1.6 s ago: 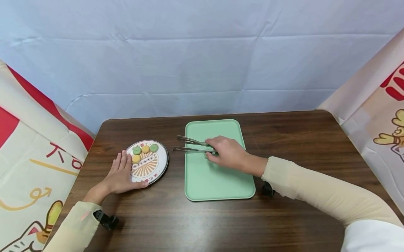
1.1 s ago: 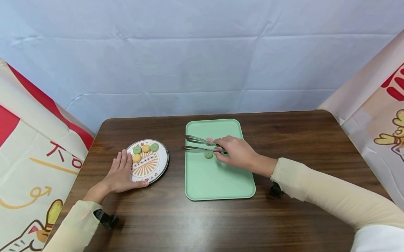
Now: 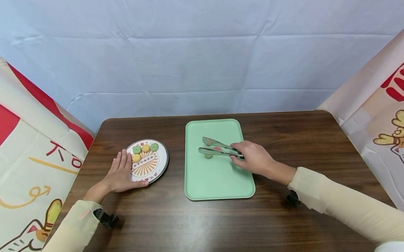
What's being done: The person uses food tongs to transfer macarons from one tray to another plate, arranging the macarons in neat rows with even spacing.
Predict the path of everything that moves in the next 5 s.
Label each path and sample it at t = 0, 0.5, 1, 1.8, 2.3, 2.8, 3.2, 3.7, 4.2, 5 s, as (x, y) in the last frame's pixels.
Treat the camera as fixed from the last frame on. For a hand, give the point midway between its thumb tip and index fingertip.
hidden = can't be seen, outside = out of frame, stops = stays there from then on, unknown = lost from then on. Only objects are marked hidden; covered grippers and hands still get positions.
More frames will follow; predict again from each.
metal food tongs: (224, 149) (231, 149) (237, 150) (237, 151) (235, 151) (233, 151) (233, 151) (234, 149) (234, 149) (231, 146)
pink macaron: (217, 150) (217, 150) (217, 150) (217, 150) (217, 149) (216, 148) (216, 148) (217, 146) (217, 145) (214, 142)
right hand: (235, 152) (243, 152) (248, 154) (249, 154) (246, 154) (245, 154) (245, 154) (245, 153) (245, 152) (242, 149)

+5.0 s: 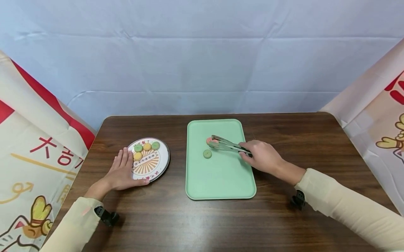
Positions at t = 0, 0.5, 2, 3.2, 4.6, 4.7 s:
metal food tongs: (232, 146) (228, 146) (217, 145) (204, 145) (187, 147) (187, 148)
pink macaron: (215, 142) (211, 142) (200, 141) (186, 142) (170, 145) (170, 146)
right hand: (244, 149) (239, 149) (229, 147) (215, 147) (201, 150) (200, 150)

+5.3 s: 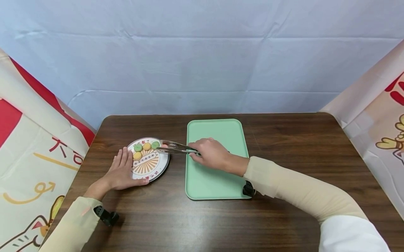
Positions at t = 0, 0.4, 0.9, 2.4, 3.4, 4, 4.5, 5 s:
metal food tongs: (181, 148) (175, 149) (170, 150) (162, 154) (160, 154) (164, 153) stops
pink macaron: (164, 146) (159, 147) (155, 149) (149, 153) stops
right hand: (194, 150) (188, 150) (184, 152) (177, 157) (175, 156) (181, 158) stops

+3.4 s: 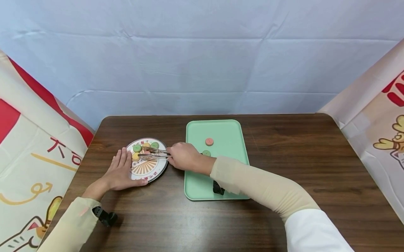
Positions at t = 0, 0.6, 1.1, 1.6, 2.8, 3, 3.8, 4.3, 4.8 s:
metal food tongs: (159, 154) (163, 154) (164, 154) (165, 154) (171, 153) (171, 153) (176, 152) (181, 151) (188, 149)
right hand: (174, 156) (180, 158) (180, 158) (181, 158) (186, 156) (185, 154) (188, 153) (193, 152) (201, 151)

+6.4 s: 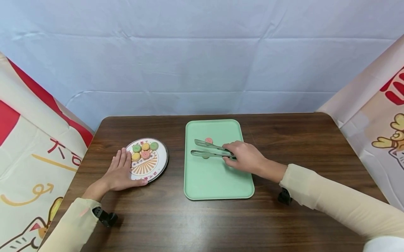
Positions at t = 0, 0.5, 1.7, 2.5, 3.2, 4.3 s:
metal food tongs: (217, 150) (223, 152) (221, 155) (220, 155) (218, 154) (204, 147)
green macaron: (205, 155) (205, 155) (206, 153) (203, 152) (201, 151) (187, 144)
right hand: (228, 154) (234, 155) (232, 158) (230, 157) (228, 156) (215, 150)

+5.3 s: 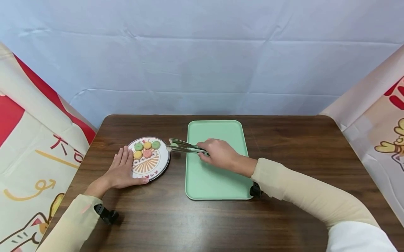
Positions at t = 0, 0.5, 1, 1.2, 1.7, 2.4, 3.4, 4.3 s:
metal food tongs: (190, 148) (183, 148) (177, 149) (175, 150) (172, 150) (171, 151) (174, 151) (176, 151)
green macaron: (174, 146) (167, 146) (162, 148) (160, 148) (159, 150) (158, 151) stops
right hand: (202, 150) (196, 150) (190, 151) (188, 152) (187, 153) (187, 154) (190, 154) (192, 154)

